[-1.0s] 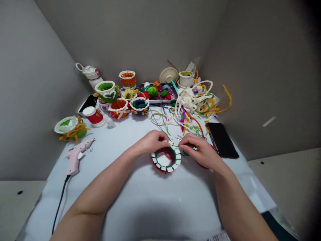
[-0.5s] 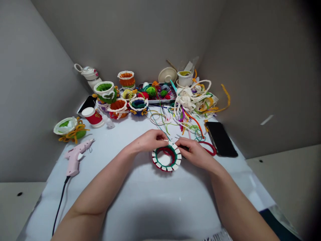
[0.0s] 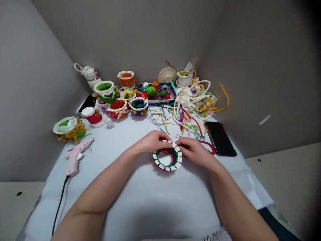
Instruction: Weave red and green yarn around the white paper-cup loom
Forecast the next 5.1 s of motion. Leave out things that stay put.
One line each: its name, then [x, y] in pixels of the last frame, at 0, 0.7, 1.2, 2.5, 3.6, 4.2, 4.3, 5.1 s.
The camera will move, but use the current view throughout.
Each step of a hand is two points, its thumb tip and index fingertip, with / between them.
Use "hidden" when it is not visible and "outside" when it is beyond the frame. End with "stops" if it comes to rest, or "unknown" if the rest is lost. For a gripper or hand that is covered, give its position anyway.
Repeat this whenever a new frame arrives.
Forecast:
green yarn: [184, 147] [189, 148] [184, 149] [188, 151] [188, 149] [189, 149] [189, 148] [191, 147]
right hand: [177, 147]/[174, 150] [179, 148]/[179, 150] [177, 149]/[175, 152] [181, 146]/[180, 149] [181, 151]/[178, 154] [182, 147]/[179, 150] [182, 146]/[179, 149] [183, 144]/[181, 146]

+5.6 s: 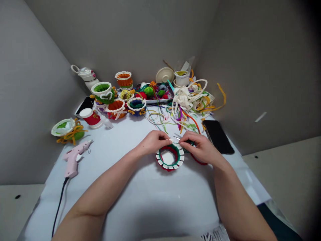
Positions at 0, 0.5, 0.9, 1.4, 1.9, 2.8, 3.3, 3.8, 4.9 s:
paper-cup loom with red and green weaving: [170, 156] [170, 158] [172, 156] [173, 156] [173, 157] [164, 150] [157, 145] [157, 146] [154, 149]
green yarn: [189, 145] [185, 146] [186, 145] [191, 143] [193, 145] [185, 149] [180, 143] [180, 144] [183, 141]
left hand: [173, 142]/[170, 144] [174, 144]/[172, 144] [175, 144]/[173, 144] [177, 143]/[174, 145] [175, 142]/[172, 144] [166, 137]/[163, 140] [157, 133]/[155, 136] [154, 137]/[153, 137] [159, 138]/[156, 139]
right hand: [181, 144]/[181, 146] [179, 148]/[176, 150] [177, 145]/[176, 148] [182, 141]/[182, 144] [186, 145]/[185, 148] [176, 140]/[174, 142] [166, 133]/[166, 136] [168, 138]/[166, 141] [175, 133]/[173, 134]

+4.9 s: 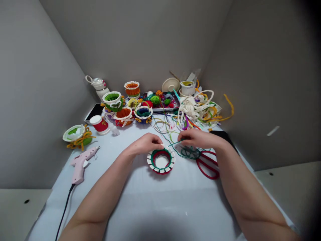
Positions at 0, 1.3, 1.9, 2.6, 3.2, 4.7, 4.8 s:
paper-cup loom with red and green weaving: [161, 160] [161, 157] [163, 156] [163, 156] [164, 157] [166, 157] [168, 159]
green yarn: [190, 152] [205, 137] stops
right hand: [182, 144]/[180, 145] [169, 144]/[168, 147] [169, 142]/[170, 144] [173, 145]/[173, 148] [171, 147]/[171, 150] stops

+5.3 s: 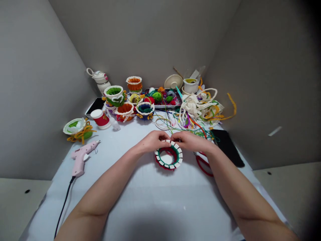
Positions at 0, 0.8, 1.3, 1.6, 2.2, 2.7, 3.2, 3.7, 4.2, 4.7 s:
right hand: [173, 144]/[173, 147] [180, 143]/[178, 147] [178, 147]/[181, 150] [175, 145]/[176, 148] [182, 142]/[180, 145] [184, 143]/[182, 147] [181, 145]/[179, 149] [181, 143]/[179, 146] [181, 142]/[180, 146] [185, 147]/[184, 150]

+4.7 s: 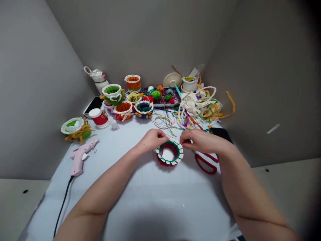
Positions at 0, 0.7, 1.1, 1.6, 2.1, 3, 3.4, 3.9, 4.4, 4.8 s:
green yarn: [205, 131] [204, 132] [203, 133] [176, 139] [179, 141] [201, 133] [178, 139] [179, 142] [180, 144] [184, 143]
right hand: [184, 145]/[183, 149] [174, 143]/[175, 146] [174, 141]/[173, 145] [177, 137]/[175, 140] [180, 141]/[178, 145] [175, 143]/[175, 147] [179, 139]/[178, 141] [182, 142]/[180, 146] [182, 144]/[182, 148] [182, 148]/[182, 151]

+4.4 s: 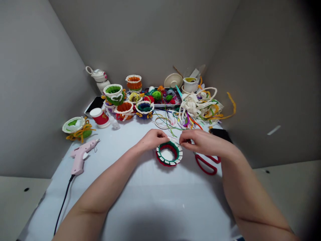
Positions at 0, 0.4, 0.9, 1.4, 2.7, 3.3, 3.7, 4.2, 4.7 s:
green yarn: [181, 144] [184, 143] [194, 133] [194, 133] [189, 155] [191, 158] [190, 158] [191, 155] [191, 149]
left hand: [170, 140]/[167, 142] [167, 142]/[165, 144] [167, 141]/[165, 145] [172, 141]/[168, 144] [165, 134]/[163, 137] [178, 154]/[171, 135] [178, 156]/[172, 136] [177, 156]/[172, 137] [174, 156]/[171, 137]
right hand: [183, 144]/[182, 148] [182, 148]/[182, 152] [178, 147]/[181, 150] [179, 146]/[180, 150] [179, 144]/[179, 149] [178, 146]/[175, 149] [177, 145]/[174, 148] [180, 143]/[175, 141] [165, 158]/[166, 134]

